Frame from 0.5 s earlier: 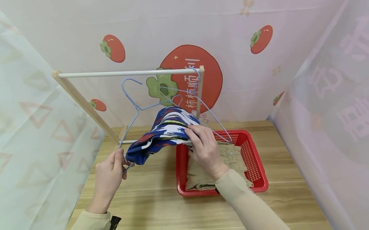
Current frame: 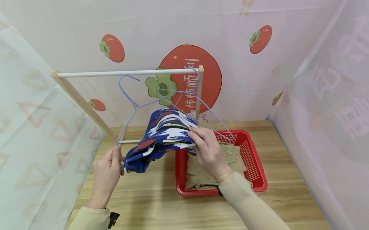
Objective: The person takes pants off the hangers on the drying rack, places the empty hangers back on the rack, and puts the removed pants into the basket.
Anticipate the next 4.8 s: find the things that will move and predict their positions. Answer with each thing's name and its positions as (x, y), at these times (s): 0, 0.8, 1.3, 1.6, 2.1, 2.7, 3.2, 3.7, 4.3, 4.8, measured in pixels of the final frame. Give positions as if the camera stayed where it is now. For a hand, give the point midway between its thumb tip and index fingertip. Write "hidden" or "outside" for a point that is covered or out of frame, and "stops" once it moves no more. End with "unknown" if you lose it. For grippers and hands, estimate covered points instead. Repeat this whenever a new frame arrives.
blue patterned pants: (163, 136) (158, 138) (158, 142) (161, 146) (170, 154) (177, 151) (185, 149) (200, 149) (211, 141) (215, 130)
light blue wire hanger: (140, 116) (135, 109) (134, 110) (132, 110) (133, 112) (130, 110) stops
left hand: (117, 154) (112, 145) (109, 145) (107, 142) (108, 144) (106, 139) (167, 164) (166, 149) (180, 133) (187, 123)
right hand: (188, 136) (189, 136) (190, 136) (191, 139) (194, 141) (198, 140) (203, 138) (213, 136) (226, 127) (235, 116)

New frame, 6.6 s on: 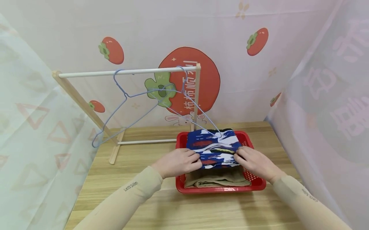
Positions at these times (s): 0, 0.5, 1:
blue patterned pants: (214, 149) (211, 156) (212, 161)
left hand: (193, 166) (186, 174) (186, 181)
right hand: (236, 159) (231, 167) (229, 173)

